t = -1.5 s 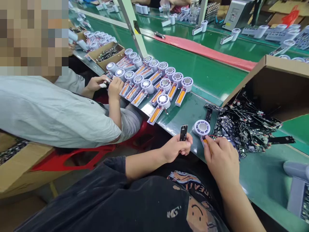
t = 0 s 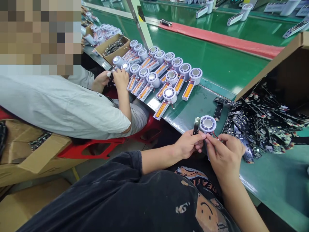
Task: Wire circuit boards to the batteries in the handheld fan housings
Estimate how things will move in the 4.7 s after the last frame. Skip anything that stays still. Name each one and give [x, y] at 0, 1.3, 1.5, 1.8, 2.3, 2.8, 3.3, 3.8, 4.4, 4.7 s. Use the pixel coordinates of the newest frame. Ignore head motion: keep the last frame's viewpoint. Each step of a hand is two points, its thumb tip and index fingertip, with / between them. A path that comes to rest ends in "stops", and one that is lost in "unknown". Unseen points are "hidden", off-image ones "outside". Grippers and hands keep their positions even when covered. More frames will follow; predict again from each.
black circuit board: [196, 128] [181, 137] [182, 133] [190, 136] [195, 140] [195, 140] [196, 141] [194, 144] [193, 138] [195, 138]
left hand: [209, 134]/[201, 140] [179, 135]/[186, 140] [178, 141]/[188, 141] [190, 142]/[197, 130] [193, 144]/[204, 136] [193, 145]/[204, 139] [194, 145]/[204, 138] [190, 148]/[208, 143] [189, 147]/[204, 136] [198, 141]/[204, 135]
right hand: [208, 140]/[206, 137] [210, 139]/[207, 138] [210, 139]/[207, 137] [207, 139]/[205, 139] [206, 139]/[205, 140] [206, 139]/[205, 140] [207, 139]/[207, 136] [217, 139]/[215, 135] [223, 133]/[225, 132] [206, 139]/[203, 139]

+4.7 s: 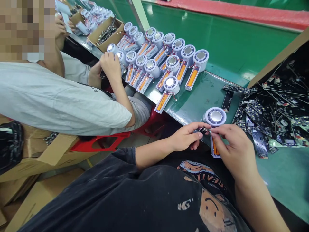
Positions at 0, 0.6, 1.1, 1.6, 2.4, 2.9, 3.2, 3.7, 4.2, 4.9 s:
left hand: [204, 135]/[211, 128] [212, 135]/[208, 135] [215, 135]/[208, 133] [213, 136]/[209, 132] [213, 136]/[209, 132] [214, 139]/[211, 134] [211, 133]/[208, 128] [205, 135]/[209, 136] [209, 136]/[208, 138] [205, 134]/[205, 127]
right hand: [214, 133]/[210, 133] [212, 134]/[210, 136] [213, 134]/[211, 134] [213, 135]/[213, 135] [212, 133]/[212, 134] [212, 133]/[212, 136] [213, 139]/[221, 132] [214, 136]/[212, 135] [212, 135]/[209, 134] [217, 133]/[217, 133]

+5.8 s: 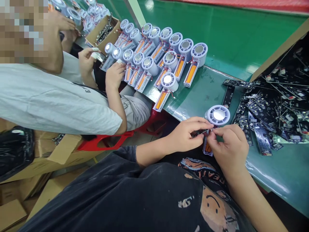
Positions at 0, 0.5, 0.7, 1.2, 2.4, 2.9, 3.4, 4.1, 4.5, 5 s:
lavender handheld fan housing: [216, 123] [216, 124] [213, 126] [214, 126] [218, 121] [213, 121] [219, 125] [220, 134] [220, 128] [217, 128]
black circuit board: [199, 133] [198, 136] [201, 133] [216, 147] [220, 141] [220, 140] [233, 138] [237, 137] [236, 140] [224, 136]
left hand: [201, 134]/[214, 130] [201, 136]/[216, 134] [201, 138]/[212, 127] [202, 141]/[217, 128] [211, 126]/[212, 126] [212, 125]/[210, 114] [208, 127]/[222, 106] [220, 125]/[231, 113] [214, 131]/[229, 109] [214, 131]/[222, 114]
right hand: [214, 131]/[212, 135] [214, 132]/[211, 135] [213, 137]/[217, 137] [212, 145]/[205, 147] [218, 138]/[212, 141] [218, 135]/[215, 133] [225, 136]/[226, 126] [229, 136]/[228, 126] [230, 139]/[227, 128] [226, 136]/[219, 129]

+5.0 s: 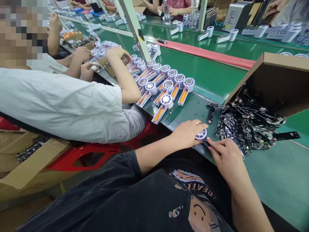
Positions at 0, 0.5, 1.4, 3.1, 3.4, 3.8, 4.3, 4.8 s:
lavender handheld fan housing: [203, 139] [208, 140] [208, 141] outside outside outside stops
black circuit board: [209, 145] [216, 146] [215, 148] hidden hidden hidden hidden hidden
lavender handheld fan housing: [163, 107] [163, 107] [163, 107] [178, 119] [183, 119] [184, 119] [192, 119] [197, 135]
left hand: [201, 141]/[207, 127] [206, 142]/[207, 138] [207, 145]/[209, 142] [173, 128]/[175, 118] [177, 129]/[180, 118] [180, 132]/[183, 119] [183, 122]/[196, 112] [191, 138]/[202, 129]
right hand: [211, 145]/[205, 139] [211, 143]/[212, 139] [217, 152]/[221, 144] outside outside outside [235, 155]/[240, 146] [235, 154]/[238, 146]

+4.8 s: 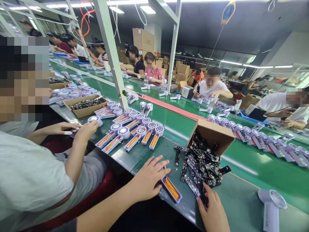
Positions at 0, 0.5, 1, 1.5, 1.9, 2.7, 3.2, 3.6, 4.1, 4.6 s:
lavender handheld fan housing: [165, 180] [167, 181] [177, 188] [174, 185] [174, 186] [172, 183] [174, 185] [175, 184] [175, 185] [174, 179]
black circuit board: [204, 195] [208, 195] [216, 188] [218, 185] [206, 181] [190, 193] [189, 194] [188, 194] [185, 195] [176, 201]
left hand: [160, 184]/[170, 172] [167, 187]/[168, 177] [175, 193]/[179, 185] [172, 187]/[175, 187] [170, 185]/[175, 186] [167, 198]/[171, 195] [172, 179]/[173, 177] [175, 187]/[173, 185] [174, 177]/[175, 181] [172, 172]/[173, 174]
right hand: [200, 195]/[201, 184] [207, 200]/[204, 188] [216, 190]/[215, 182] [222, 184]/[222, 183] [212, 186]/[214, 185] [193, 201]/[196, 199] [192, 203]/[195, 200] [191, 205]/[192, 201] [189, 205]/[190, 203] [182, 207]/[179, 203]

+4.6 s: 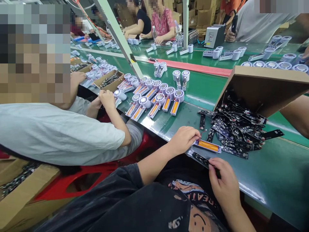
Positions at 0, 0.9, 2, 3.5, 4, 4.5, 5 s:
black circuit board: [203, 160] [205, 165] [188, 144] [189, 144] [191, 144] [191, 145] [186, 145]
left hand: [197, 136]/[199, 138] [201, 160]/[203, 159] [195, 147]/[196, 147] [198, 146]/[194, 147] [188, 146]/[195, 142] stops
right hand: [210, 166]/[206, 163] [206, 139]/[205, 140] [199, 147]/[196, 143] [198, 146]/[196, 146] [198, 144]/[197, 148] [196, 143]/[196, 149] [201, 147]/[205, 142]

